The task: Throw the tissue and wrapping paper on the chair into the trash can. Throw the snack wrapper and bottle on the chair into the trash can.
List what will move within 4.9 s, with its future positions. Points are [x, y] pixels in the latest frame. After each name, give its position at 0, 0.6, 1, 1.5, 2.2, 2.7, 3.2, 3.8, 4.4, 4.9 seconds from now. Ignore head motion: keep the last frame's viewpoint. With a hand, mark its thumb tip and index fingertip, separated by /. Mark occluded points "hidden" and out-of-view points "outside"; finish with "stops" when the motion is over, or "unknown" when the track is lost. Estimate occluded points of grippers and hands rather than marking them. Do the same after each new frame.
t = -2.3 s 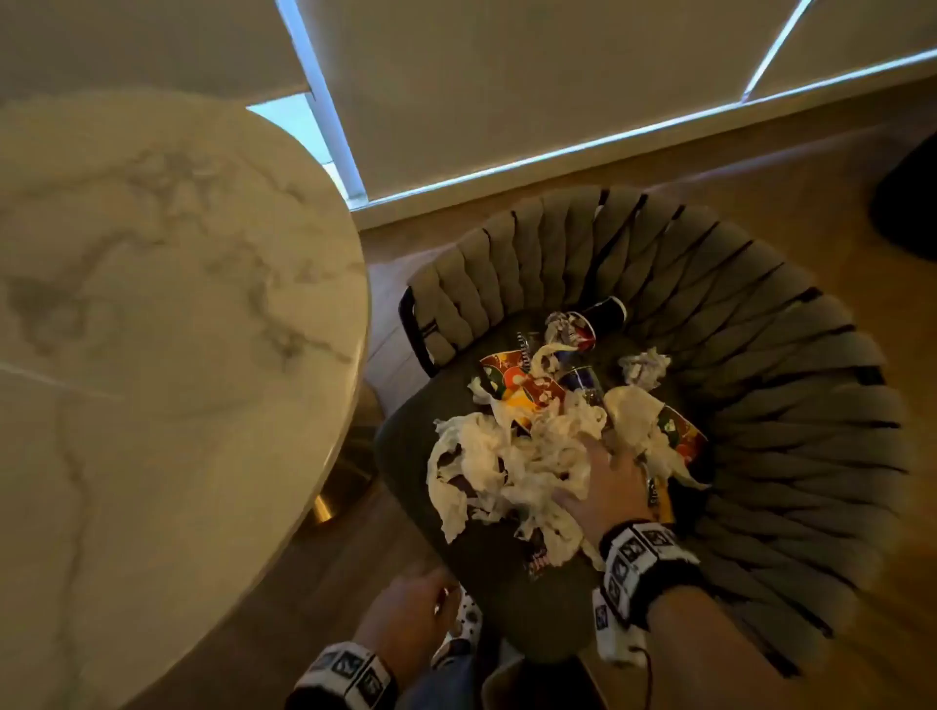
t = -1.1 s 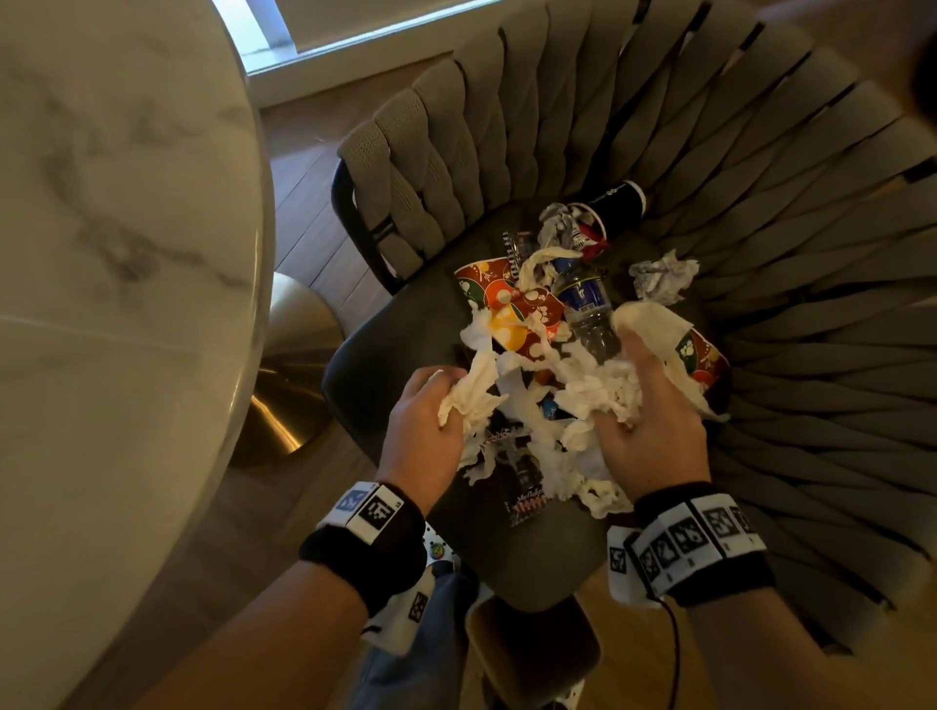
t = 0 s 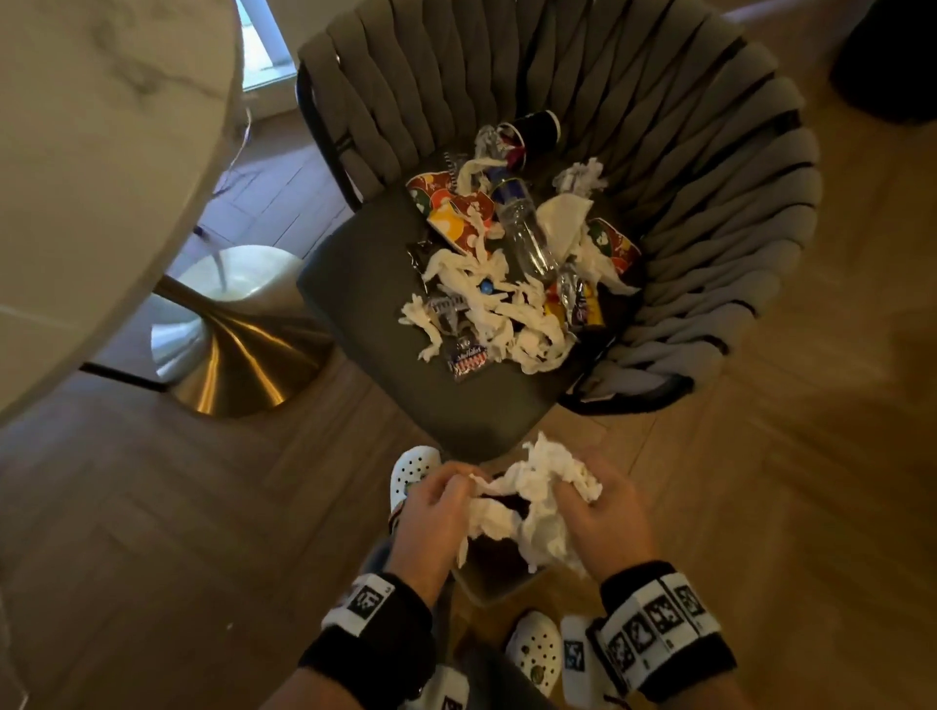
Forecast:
large white tissue wad: [549, 495] [501, 526] [481, 508] [481, 508] hidden hidden hidden hidden hidden hidden
bunch of white tissue strips: [505, 307] [505, 307] [505, 307] [490, 294] [459, 282] [498, 255] [502, 491] [491, 521] [473, 490] [473, 490]
clear printed candy wrapper: [467, 356] [467, 356] [467, 356] [467, 356] [467, 356] [467, 356] [467, 356] [467, 356] [456, 329] [469, 320]
dark wrapper with tissue strip: hidden hidden hidden hidden hidden hidden [508, 316] [508, 316] [498, 309] [486, 326]
left hand: [470, 487]/[496, 489] [484, 516]/[474, 497] [458, 432]/[465, 426] [427, 323]/[426, 306] [442, 280]/[443, 262] [475, 228]/[501, 218] [502, 477]/[510, 473] [485, 523]/[476, 508] [462, 331]/[441, 288] [447, 321]/[445, 319]
right hand: [553, 480]/[551, 471] [497, 534]/[508, 514] [514, 430]/[518, 414] [531, 323]/[532, 306] [472, 275]/[476, 255] [484, 238]/[503, 231] [495, 494]/[495, 475] [502, 538]/[508, 517] [478, 325]/[495, 289] [467, 318]/[490, 301]

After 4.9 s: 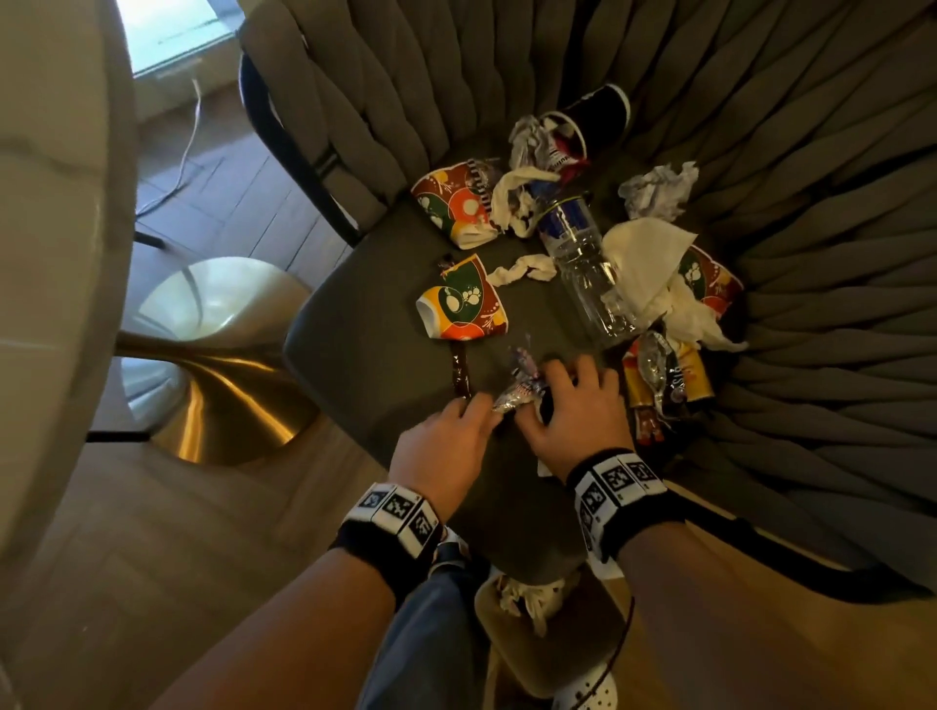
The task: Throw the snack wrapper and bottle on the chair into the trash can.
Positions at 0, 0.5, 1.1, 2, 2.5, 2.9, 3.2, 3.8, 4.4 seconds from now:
colorful crushed paper cup: [463, 302] [463, 302] [463, 302] [463, 302] [482, 322] [495, 364] [542, 518] [537, 612] hidden
clear printed candy wrapper: [517, 391] [530, 582] [545, 595] hidden hidden hidden hidden hidden hidden
dark wrapper with tissue strip: [543, 405] [574, 621] [573, 611] hidden hidden hidden hidden hidden hidden
yellow snack wrapper: [666, 372] [666, 372] [666, 372] [657, 349] [631, 380] [636, 411] [638, 519] [572, 594] hidden
left hand: [496, 416]/[490, 403] [538, 664]/[537, 672] [560, 661]/[510, 588] [474, 385]/[451, 346] [484, 325]/[447, 297] [492, 358]/[466, 331] [548, 522]/[535, 510] [544, 636]/[510, 591] [514, 532]/[505, 503]
right hand: [521, 404]/[547, 371] [565, 619]/[568, 589] [561, 616]/[574, 594] [613, 375]/[701, 345] [630, 372]/[677, 367] [650, 406]/[691, 404] [652, 528]/[688, 500] [561, 615]/[592, 588] [618, 497]/[632, 469]

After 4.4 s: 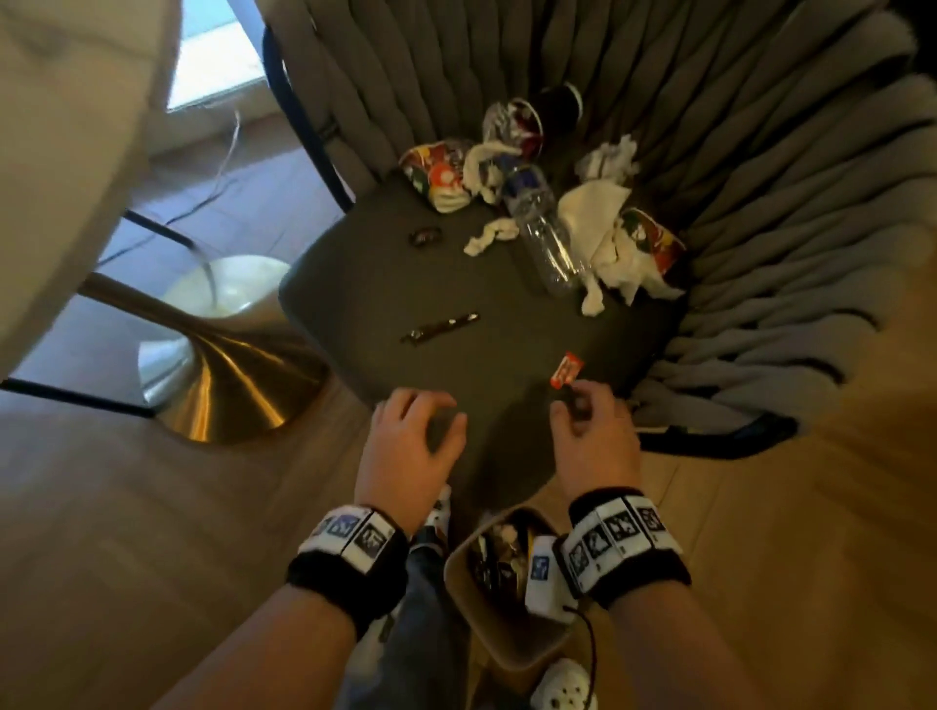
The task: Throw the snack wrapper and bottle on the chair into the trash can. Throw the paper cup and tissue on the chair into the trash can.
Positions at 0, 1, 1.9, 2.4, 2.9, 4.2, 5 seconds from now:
flat white napkin: [591, 214] [591, 214] [585, 257] [556, 352] [521, 343] [519, 350] [451, 160]
crumpled white tissue: [627, 269] [605, 269] [546, 322] [525, 360] [549, 406] hidden hidden
small twisted tissue: [490, 234] [490, 234] [499, 265] hidden hidden hidden hidden
left hand: [460, 421]/[456, 402] [469, 224]/[419, 224] [488, 254]/[487, 242] [497, 285]/[486, 289] [457, 382]/[463, 403] [511, 445]/[507, 463] [449, 151]/[420, 152]
right hand: [558, 402]/[572, 381] [593, 245]/[619, 239] [541, 300]/[573, 287] [546, 368]/[566, 360] [564, 350]/[562, 373] [569, 455]/[559, 465] [623, 229]/[655, 245]

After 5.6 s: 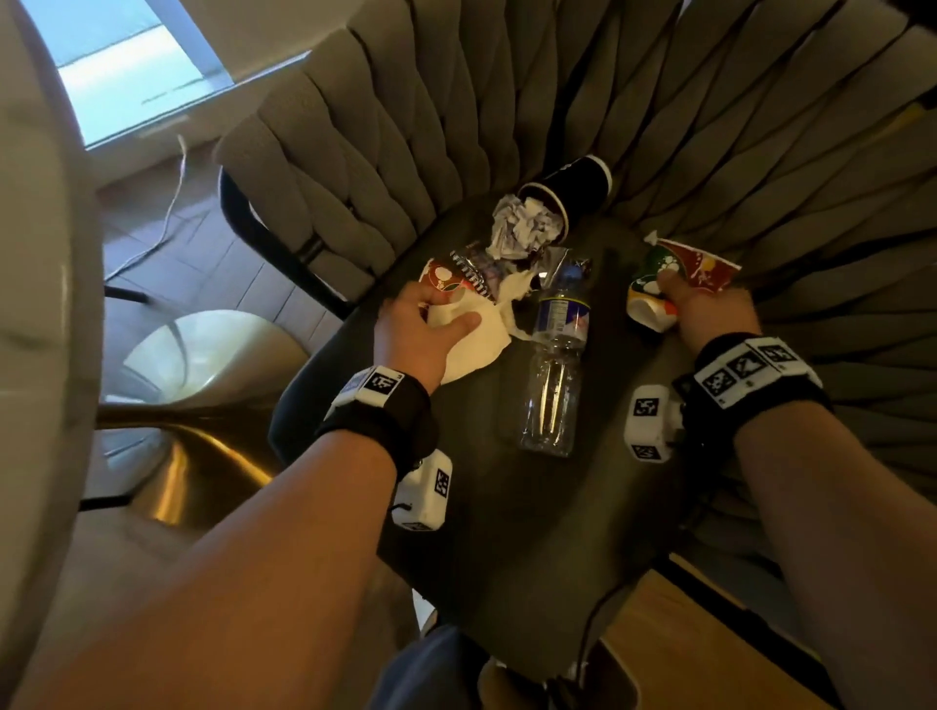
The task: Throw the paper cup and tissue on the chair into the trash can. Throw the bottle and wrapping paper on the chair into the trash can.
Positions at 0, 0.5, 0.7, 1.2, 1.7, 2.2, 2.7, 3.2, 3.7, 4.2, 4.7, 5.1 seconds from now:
clear plastic bottle: [556, 363] [556, 363] [556, 363] [556, 363] [556, 363] [593, 403] [636, 448] [629, 535] outside outside hidden hidden
colorful crushed paper cup: [444, 283] [496, 524] [542, 707] [534, 671] hidden hidden hidden hidden hidden hidden hidden hidden
colorful crushed paper cup: [676, 284] [664, 555] outside outside hidden hidden hidden hidden hidden hidden hidden hidden
flat white napkin: [471, 335] [537, 661] outside outside hidden hidden hidden hidden hidden hidden hidden hidden
striped clear wrapper with tissue: [492, 281] [492, 281] [492, 281] [492, 281] [492, 281] [500, 287] [512, 278] [509, 489] outside hidden hidden hidden
silver and red foil wrapper: [550, 268] [550, 268] [550, 268] [550, 268] [550, 268] [550, 268] [550, 268] [550, 268] [550, 268] [550, 268] [550, 268] [586, 311]
left hand: [477, 313]/[448, 297] [533, 611]/[504, 575] outside outside/[564, 701] outside/[518, 696] [517, 322]/[468, 261] [497, 309]/[488, 267] [489, 519]/[502, 497] outside outside/[529, 662] [559, 680]/[567, 670] [533, 326]/[516, 284]
right hand: [667, 264]/[700, 287] [644, 562]/[644, 543] outside outside/[593, 692] [604, 517]/[617, 489] [556, 442]/[623, 401] [599, 489]/[661, 441] [604, 618]/[659, 538] outside outside [630, 548]/[625, 540] [585, 318]/[586, 286]

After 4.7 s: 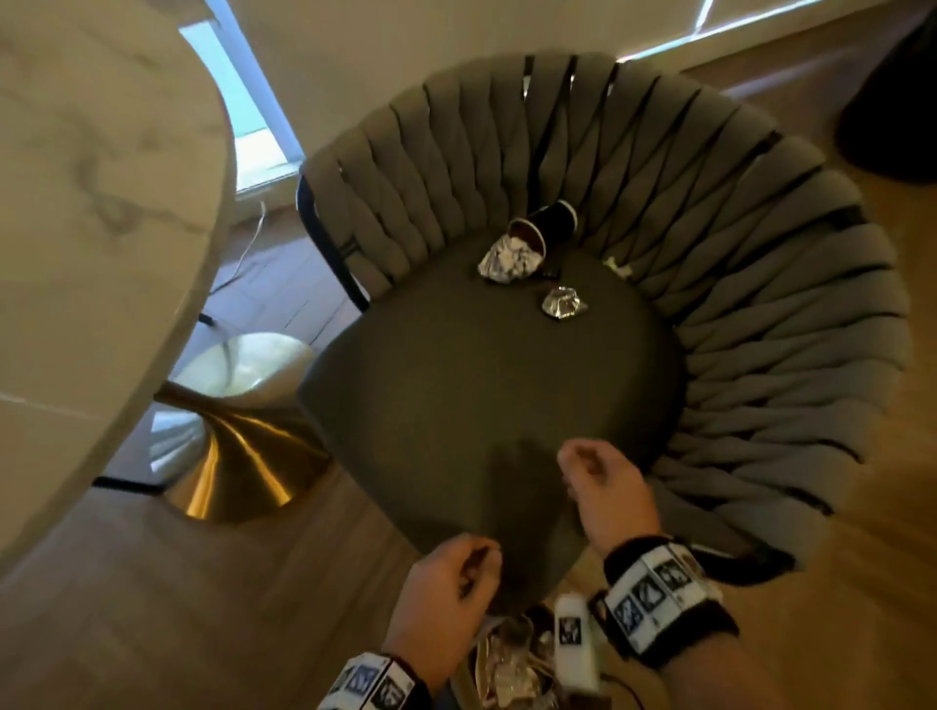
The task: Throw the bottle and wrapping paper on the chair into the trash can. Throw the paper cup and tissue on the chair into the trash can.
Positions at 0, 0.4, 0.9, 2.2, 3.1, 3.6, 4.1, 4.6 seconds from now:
black paper cup: [546, 228] [546, 228] [546, 228] [546, 228] [546, 228] [546, 228] [527, 240] [504, 296]
crumpled paper ball: [509, 259] [509, 259] [503, 277] [525, 709] hidden hidden hidden hidden
silver and red foil wrapper: [562, 303] [552, 306] hidden [559, 690] hidden hidden hidden hidden
left hand: [499, 560]/[508, 555] [500, 294]/[492, 268] [507, 288]/[488, 270] outside/[528, 675] [512, 383]/[503, 400] [512, 250]/[501, 232] [540, 261]/[506, 227] [520, 317]/[490, 273]
right hand: [562, 451]/[561, 450] [551, 309]/[555, 288] [538, 270]/[565, 255] outside/[555, 676] [581, 304]/[592, 299] [582, 261]/[611, 267] [607, 279]/[608, 275] [615, 251]/[619, 261]

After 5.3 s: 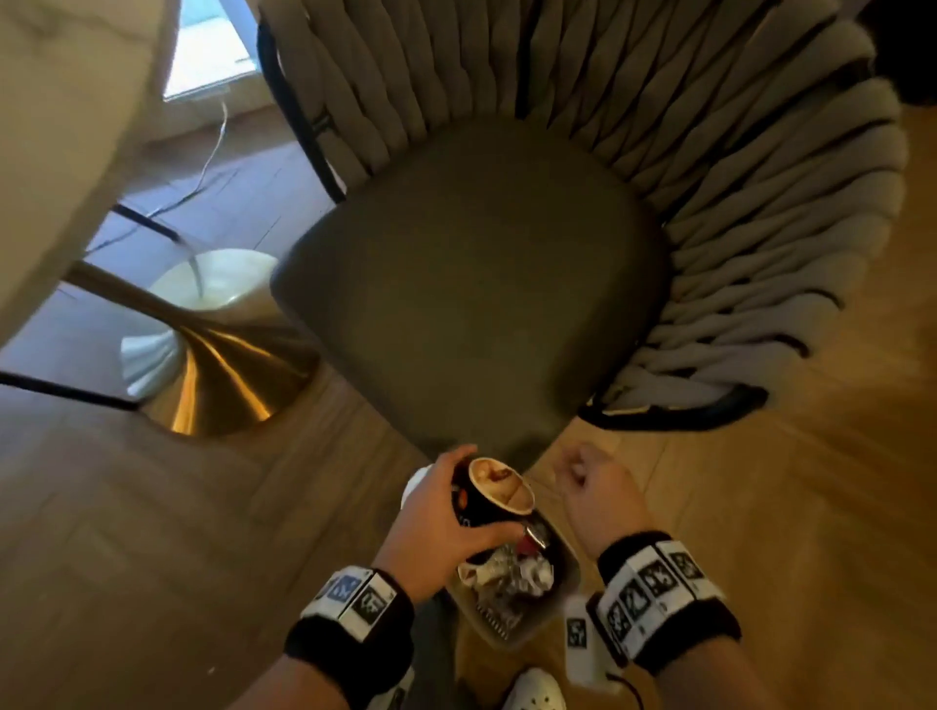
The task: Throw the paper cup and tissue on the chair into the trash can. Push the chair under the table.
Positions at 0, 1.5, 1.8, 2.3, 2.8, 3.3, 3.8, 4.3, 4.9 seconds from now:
grey woven chair: [542, 220] [542, 220] [542, 220] [542, 220] [542, 220] [542, 220] [494, 244] [478, 237] [444, 253]
black paper cup: [490, 502] [486, 574] stops
left hand: [522, 533]/[482, 447] outside outside outside [883, 576]/[828, 568] [885, 302]/[811, 289] [805, 316]/[760, 282] [722, 370]/[702, 324] [443, 445]/[439, 401]
right hand: [555, 465]/[552, 466] outside outside outside outside outside/[919, 11] [832, 40]/[772, 54] [840, 103]/[797, 115] [759, 294]/[719, 264]

